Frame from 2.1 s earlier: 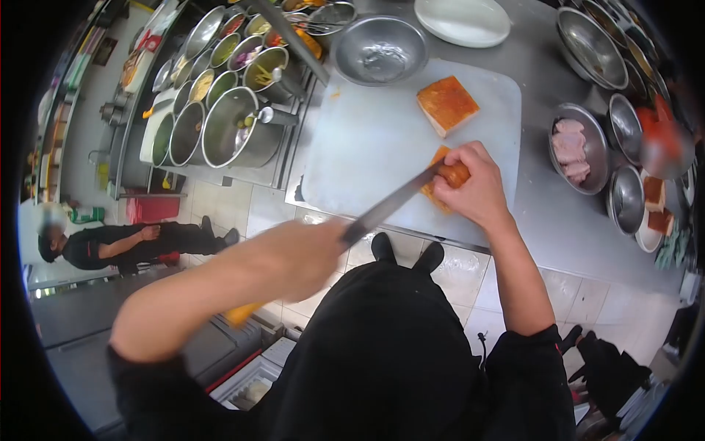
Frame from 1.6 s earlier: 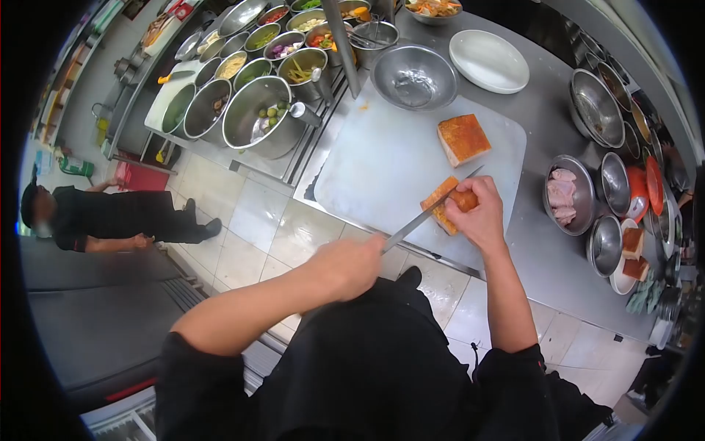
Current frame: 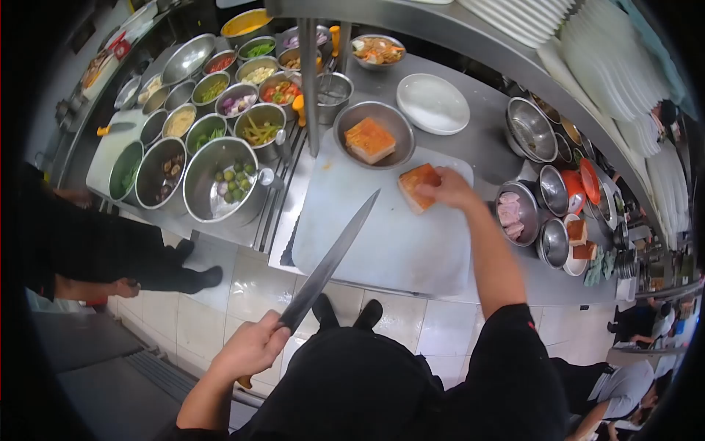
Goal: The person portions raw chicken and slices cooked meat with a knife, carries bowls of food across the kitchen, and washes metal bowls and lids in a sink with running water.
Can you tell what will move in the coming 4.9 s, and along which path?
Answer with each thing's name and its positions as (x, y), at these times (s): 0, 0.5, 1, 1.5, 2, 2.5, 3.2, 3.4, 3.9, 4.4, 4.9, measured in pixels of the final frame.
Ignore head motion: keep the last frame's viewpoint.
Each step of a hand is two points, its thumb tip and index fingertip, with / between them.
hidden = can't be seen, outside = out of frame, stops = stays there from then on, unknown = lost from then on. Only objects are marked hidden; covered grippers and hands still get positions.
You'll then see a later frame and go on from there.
long knife with yellow handle: (315, 283) (332, 267) (355, 267) (365, 258) (360, 266) (363, 274) (357, 284) (360, 282) (325, 258) (348, 260) (329, 301)
block of cooked pork belly: (420, 186) (399, 238) (397, 234) (395, 233) (394, 234) (395, 235) (391, 233) (393, 231) (390, 234) (390, 233) (383, 237)
left hand: (286, 333)/(277, 331) (316, 308)/(303, 302) (340, 306)/(329, 303) (351, 299)/(339, 292) (346, 307)/(338, 300) (360, 318)/(349, 309) (344, 326)/(333, 319) (345, 324)/(335, 319) (334, 280)/(318, 276) (333, 294)/(321, 289) (306, 352)/(294, 348)
right hand: (417, 190)/(433, 170) (403, 271)/(423, 218) (405, 243)/(414, 216) (404, 243)/(409, 223) (404, 244)/(410, 226) (407, 246)/(415, 233) (406, 244)/(412, 231) (409, 242)/(414, 227) (392, 226)/(401, 214) (391, 226)/(399, 215) (386, 235)/(393, 219)

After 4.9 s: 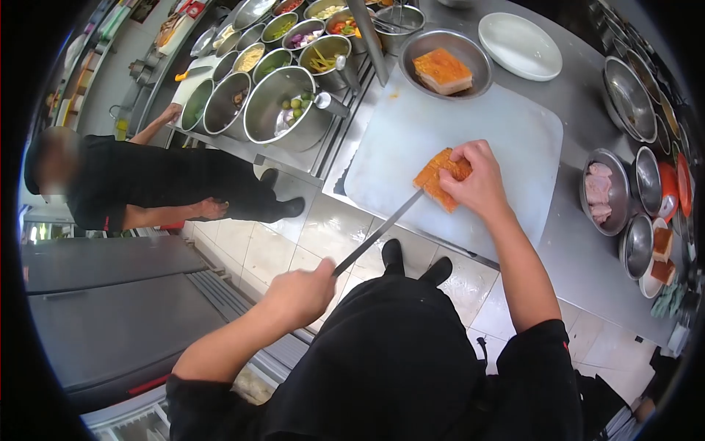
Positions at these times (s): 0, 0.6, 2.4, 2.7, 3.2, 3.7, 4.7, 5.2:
long knife with yellow handle: (371, 239) (284, 186) (294, 136) (294, 136) hidden hidden hidden hidden
block of cooked pork belly: (443, 178) (439, 170) (191, 66) hidden hidden hidden hidden hidden
wide steel bowl for pork: (445, 65) (445, 65) (191, 66) (197, 69) hidden hidden hidden hidden
steel bowl of raw chicken: (605, 192) (605, 192) (602, 250) (576, 295) (590, 276) (651, 226) hidden hidden
left hand: (323, 285)/(314, 278) (274, 193)/(259, 191) (196, 81)/(196, 75) (187, 59)/(187, 57) (585, 285)/(590, 265) (662, 232)/(669, 215) unknown
right hand: (446, 176)/(457, 159) (450, 193)/(437, 152) (601, 279)/(594, 275) (569, 328)/(566, 324) (608, 337)/(603, 325) unknown

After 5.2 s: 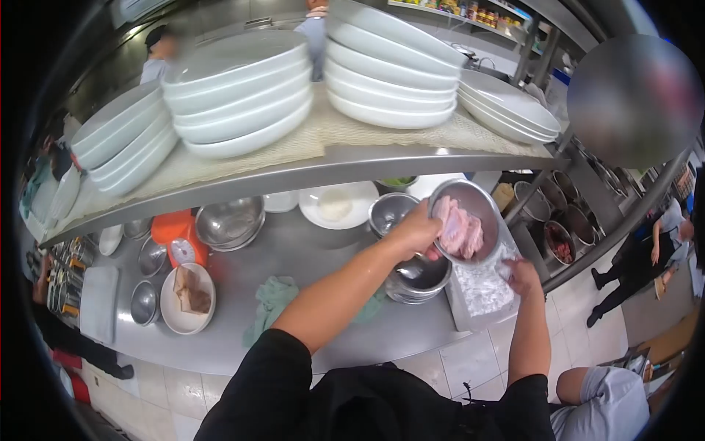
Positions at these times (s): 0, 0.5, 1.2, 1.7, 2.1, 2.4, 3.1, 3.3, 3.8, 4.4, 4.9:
steel bowl of raw chicken: (464, 223) (488, 210) (491, 217) (481, 206) (484, 202) (469, 201) (455, 195) (465, 204) (344, 263) (119, 399) outside
left hand: (440, 222)/(440, 208) (477, 213)/(469, 198) (483, 223)/(469, 200) (479, 206)/(457, 190) (478, 203)/(462, 190) (460, 202)/(446, 188) (444, 192)/(428, 183) (453, 207)/(444, 194) (325, 291)/(308, 267) (122, 409)/(116, 401) outside
right hand: (504, 260)/(503, 252) (480, 229)/(482, 193) (476, 211)/(484, 196) (469, 221)/(469, 195) (471, 217)/(467, 199) (479, 204)/(473, 187) (501, 245)/(496, 242) (509, 213)/(501, 199) (358, 297)/(314, 252) (134, 405)/(116, 390) outside

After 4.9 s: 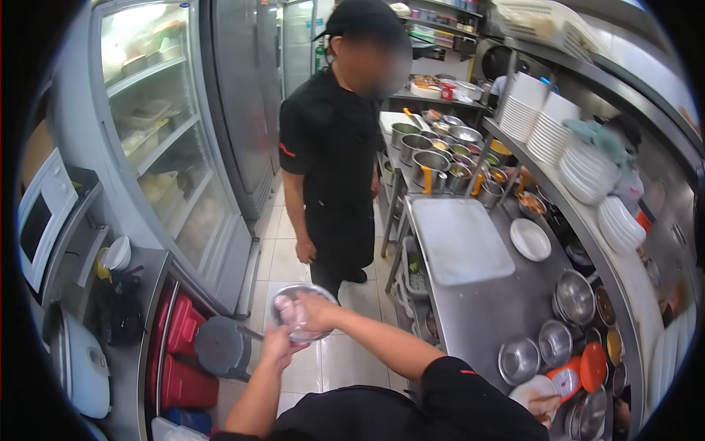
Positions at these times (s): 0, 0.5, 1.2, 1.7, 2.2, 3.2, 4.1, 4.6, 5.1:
steel bowl of raw chicken: (303, 312) (228, 220) (277, 144) (340, 113) (384, 103) (422, 111) (441, 122) stops
steel bowl of pale food chunks: hidden hidden (441, 126) (441, 126) (441, 126) (442, 126) (462, 108) (468, 127) hidden
left hand: (293, 328)/(289, 311) (221, 233)/(218, 224) (267, 146)/(270, 141) (328, 111)/(335, 107) (375, 100)/(380, 99) (438, 125)/(437, 128) (458, 107)/(459, 109) (469, 124)/(469, 126) (432, 74)/(437, 67)
right hand: (303, 327)/(296, 300) (222, 229)/(219, 212) (269, 145)/(274, 138) (329, 116)/(341, 112) (376, 99)/(381, 97) (419, 113)/(417, 114) (438, 124)/(435, 126) (410, 110)/(408, 115) (412, 100)/(412, 104)

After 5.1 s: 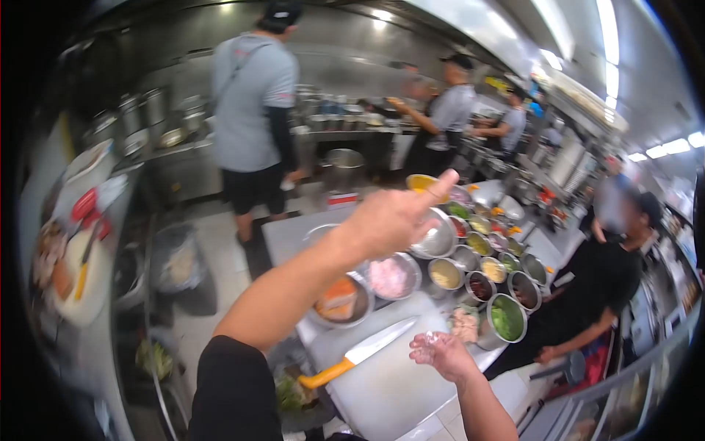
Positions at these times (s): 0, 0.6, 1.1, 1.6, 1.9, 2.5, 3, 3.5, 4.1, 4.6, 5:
right hand: (427, 337)/(417, 340) (155, 400)/(157, 400) unknown

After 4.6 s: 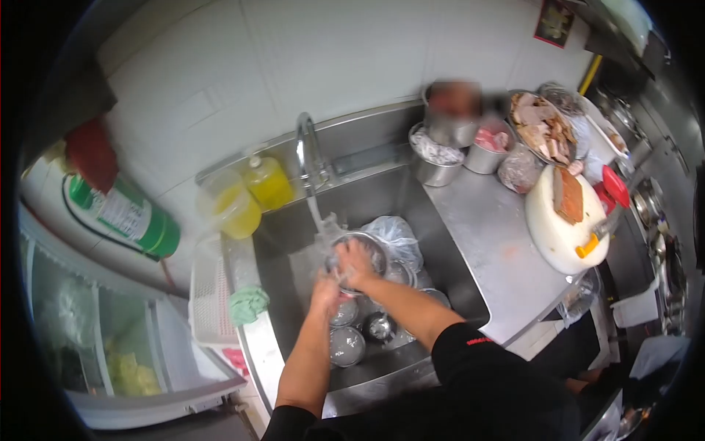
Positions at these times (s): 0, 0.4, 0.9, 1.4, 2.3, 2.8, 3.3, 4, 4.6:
green scouring sponge: (347, 267) (370, 265) (397, 264) (440, 289) (452, 296) (425, 287) hidden hidden (418, 285)
small empty steel bowl: (357, 260) (357, 266) (337, 216) (319, 242) (468, 204) stops
small empty steel bowl: (399, 276) (399, 276) (399, 276) (399, 276) (399, 276) (374, 280) (343, 266) (354, 256) (316, 248)
left hand: (331, 268)/(327, 262) (342, 279)/(344, 276) (317, 217)/(328, 203) (321, 215)/(320, 211) (389, 270)/(383, 255) (370, 265)/(378, 250) (329, 264)/(327, 262) (340, 263)/(340, 262) (310, 260)/(311, 254)
right hand: (339, 268)/(338, 260) (368, 235)/(346, 242) (403, 253)/(396, 254) (446, 280)/(438, 275) (456, 292)/(449, 286) (426, 279)/(422, 273) (349, 280)/(347, 268) (375, 255)/(358, 254) (425, 278)/(416, 279)

